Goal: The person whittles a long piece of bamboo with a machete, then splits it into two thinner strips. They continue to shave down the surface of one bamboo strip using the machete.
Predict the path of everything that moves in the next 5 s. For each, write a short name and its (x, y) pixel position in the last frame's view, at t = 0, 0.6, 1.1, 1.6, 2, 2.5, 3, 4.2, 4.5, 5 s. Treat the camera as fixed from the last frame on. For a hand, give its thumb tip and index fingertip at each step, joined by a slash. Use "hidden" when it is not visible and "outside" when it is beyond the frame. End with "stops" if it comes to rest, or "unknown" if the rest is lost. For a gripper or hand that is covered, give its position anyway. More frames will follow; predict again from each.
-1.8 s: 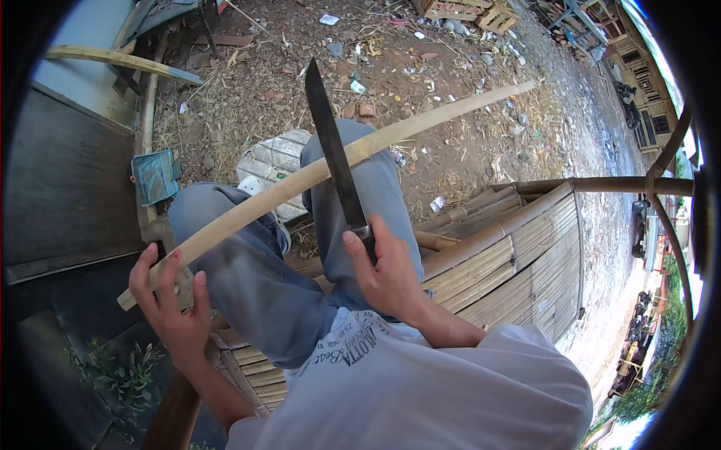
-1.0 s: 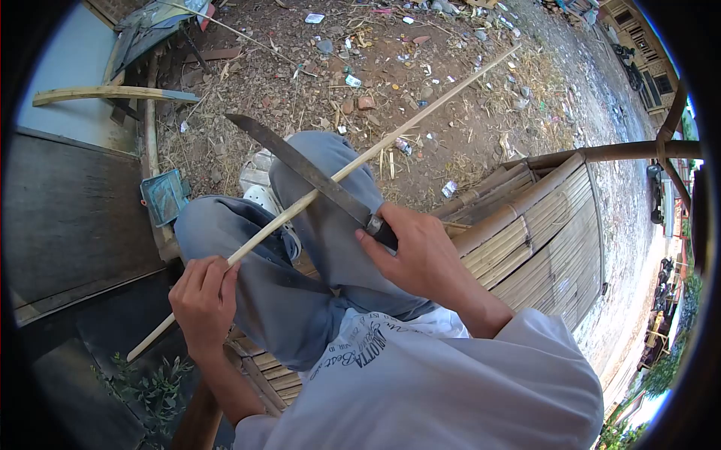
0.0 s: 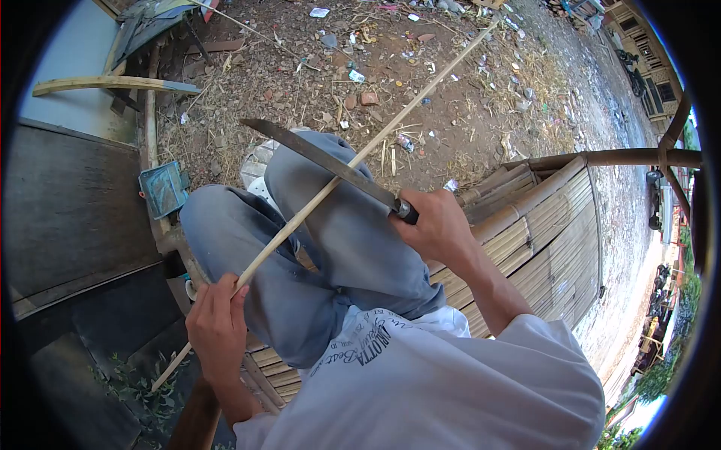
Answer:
black-handled machete: (335, 166) (399, 101) (341, 146) (423, 80) (464, 105) (466, 105) (324, 159) (338, 143) (339, 149) (338, 154)
long pale bamboo strip: (322, 195) (324, 184) (325, 186) (321, 184) (324, 181) (315, 200) (325, 199) (319, 205) (324, 201) (339, 189)
left hand: (241, 282)/(232, 275) (251, 296)/(238, 292) (245, 292)/(232, 285) (181, 295)/(172, 292) (178, 299)/(168, 290) (301, 223)/(288, 209) (300, 221)/(293, 210) (311, 217)/(300, 214) stops
right hand: (395, 214)/(409, 209) (430, 157)/(438, 161) (397, 188)/(406, 188) (416, 137)/(433, 139) (434, 94)/(443, 111) (443, 98)/(446, 113) (384, 202)/(398, 203) (386, 200)/(398, 194) (406, 174)/(417, 178) (405, 189)/(413, 191)

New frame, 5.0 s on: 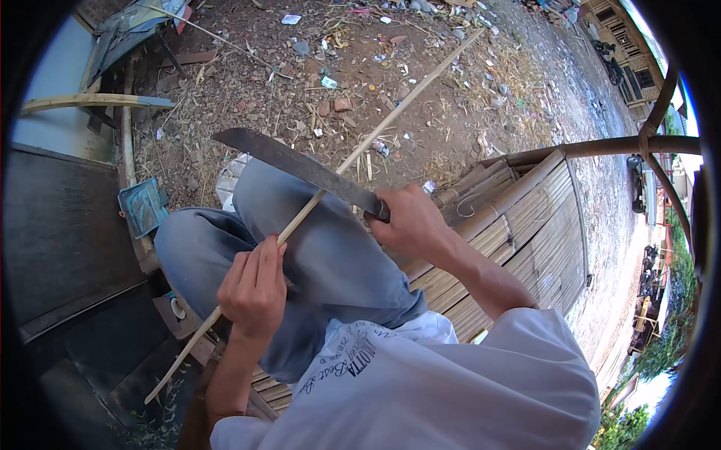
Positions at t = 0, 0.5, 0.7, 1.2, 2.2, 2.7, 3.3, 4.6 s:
black-handled machete: (306, 170) (459, 106) (422, 109) (370, 103) (396, 105) (401, 102) (435, 90) (472, 83)
long pale bamboo strip: (308, 208) (299, 224) (298, 222) (300, 189) (312, 197) (310, 197) (307, 212) (294, 223)
left hand: (280, 241)/(270, 232) (278, 251)/(264, 235) (268, 268)/(253, 247) (235, 270)/(223, 267) (252, 263)/(236, 255) (253, 262)/(237, 254) (251, 266)/(241, 259) (248, 269)/(241, 262)
right hand: (376, 202)/(385, 202) (439, 109)/(441, 136) (392, 126)/(393, 149) (371, 164)/(390, 183) (420, 162)/(430, 172) (439, 151)/(446, 164) (446, 143)/(452, 157) (471, 123)/(476, 140)

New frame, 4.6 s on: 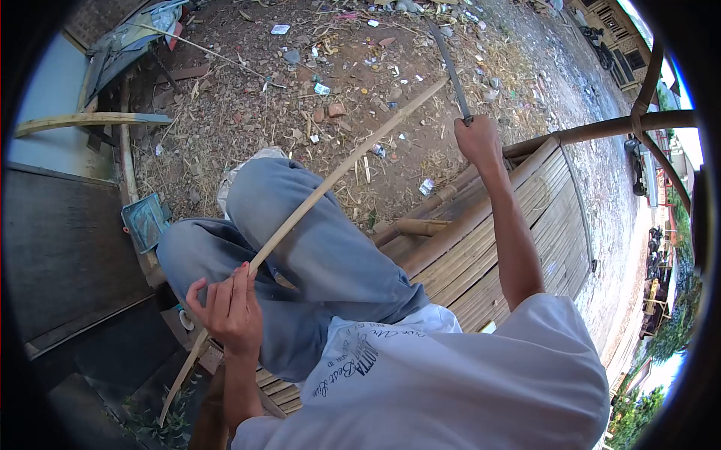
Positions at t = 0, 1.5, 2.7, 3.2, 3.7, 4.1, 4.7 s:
black-handled machete: (454, 77) (470, 101) (323, 164) (373, 132) (435, 111) (327, 163) (437, 116)
long pale bamboo strip: (291, 222) (322, 179) (302, 221) (306, 213) (298, 220) (295, 230) (294, 228)
left hand: (249, 267)/(241, 261) (213, 286)/(204, 275) (338, 187)/(333, 175) (342, 181)/(334, 172) (337, 186)/(333, 173) (333, 191)/(331, 171) (330, 192)/(327, 174)
right hand: (457, 115)/(464, 131) (471, 84)/(449, 78) (377, 192)/(388, 193) (406, 183)/(415, 194) (440, 146)/(447, 156) (379, 203)/(389, 207) (433, 159)/(441, 173)

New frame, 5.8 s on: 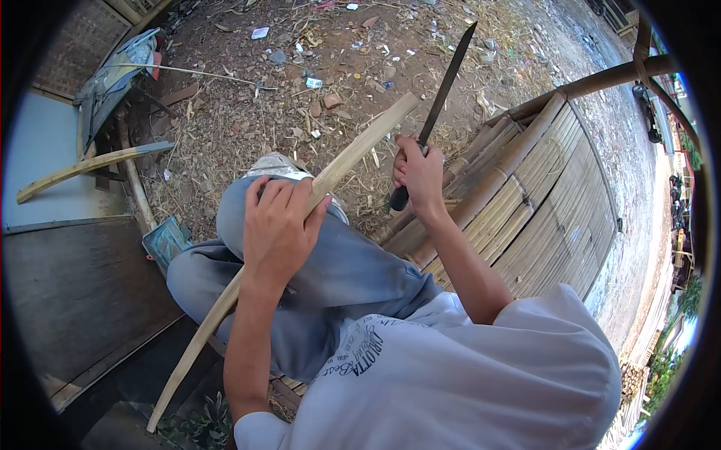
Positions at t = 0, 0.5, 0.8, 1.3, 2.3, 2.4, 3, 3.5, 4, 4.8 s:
black-handled machete: (433, 118) (300, 159) (353, 104) (330, 150) (438, 109) (412, 123) (393, 139) (409, 100) (415, 104) (419, 137)
long pale bamboo strip: (276, 233) (276, 240) (270, 246) (277, 234) (269, 252) (274, 253) (265, 272) (226, 279) (224, 292) (210, 279)
left hand: (327, 194)/(310, 185) (321, 191)/(308, 194) (318, 193)/(305, 197) (317, 191)/(304, 200) (316, 199)/(303, 203) (325, 198)/(309, 186) (183, 340)/(179, 331) (170, 323)/(183, 340) (188, 347)/(182, 360) (189, 327)/(171, 325)
right hand: (400, 133)/(399, 146) (352, 197)/(361, 197) (376, 157)/(387, 161) (377, 184)/(389, 188) (419, 129)/(418, 148) (395, 127)/(386, 149) (371, 122)/(377, 135) (386, 76)/(393, 91) (398, 73)/(407, 93) (405, 124)/(391, 124)

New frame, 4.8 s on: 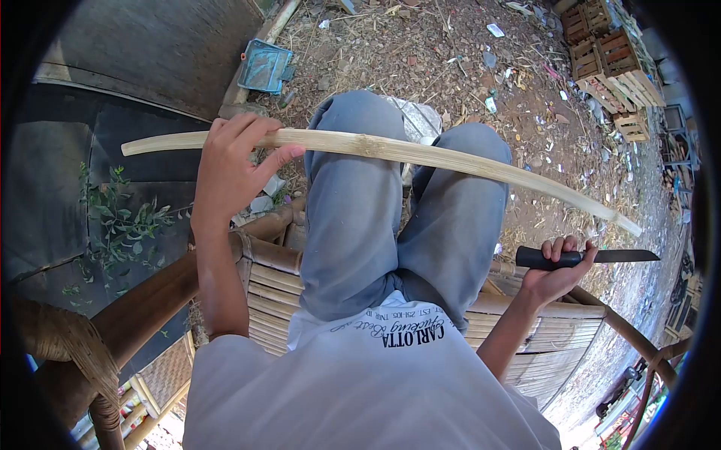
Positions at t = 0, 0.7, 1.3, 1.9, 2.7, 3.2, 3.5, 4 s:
black-handled machete: (590, 258) (554, 198) (555, 198) (516, 190) (561, 198) (518, 193) (522, 193) (566, 204)
long pale bamboo strip: (383, 148) (451, 158) (469, 153) (479, 164) (483, 166) (489, 164) (487, 166) (482, 169)
left hand: (295, 152)/(274, 127) (291, 155)/(271, 138) (266, 153)/(245, 139) (332, 161)/(307, 145) (341, 168)/(317, 150) (352, 169)/(316, 148) (349, 173)/(311, 156) (332, 178)/(295, 161)
right hand: (595, 245)/(586, 233) (548, 205)/(531, 213) (558, 207)/(545, 218) (513, 205)/(503, 224) (563, 190)/(550, 205) (517, 205)/(504, 220) (533, 203)/(518, 215) (565, 200)/(551, 212)

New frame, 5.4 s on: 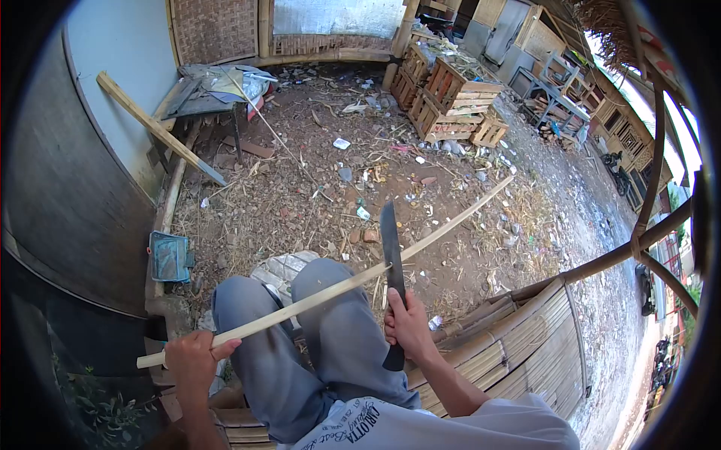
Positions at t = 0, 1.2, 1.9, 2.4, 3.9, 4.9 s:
black-handled machete: (395, 283) (426, 264) (414, 276) (403, 276) stops
long pale bamboo strip: (344, 287) (330, 294) (337, 294) (336, 295) (334, 298) (339, 302)
left hand: (240, 342)/(204, 348) (237, 345)/(206, 353) (242, 347)/(206, 350) (242, 348)/(206, 351) (265, 345)/(237, 339) (273, 344)/(251, 337)
right hand: (393, 283)/(396, 298) (412, 268)/(410, 284) (409, 279)/(409, 295) (391, 294)/(397, 309) (405, 269)/(409, 288) (403, 276)/(400, 297)

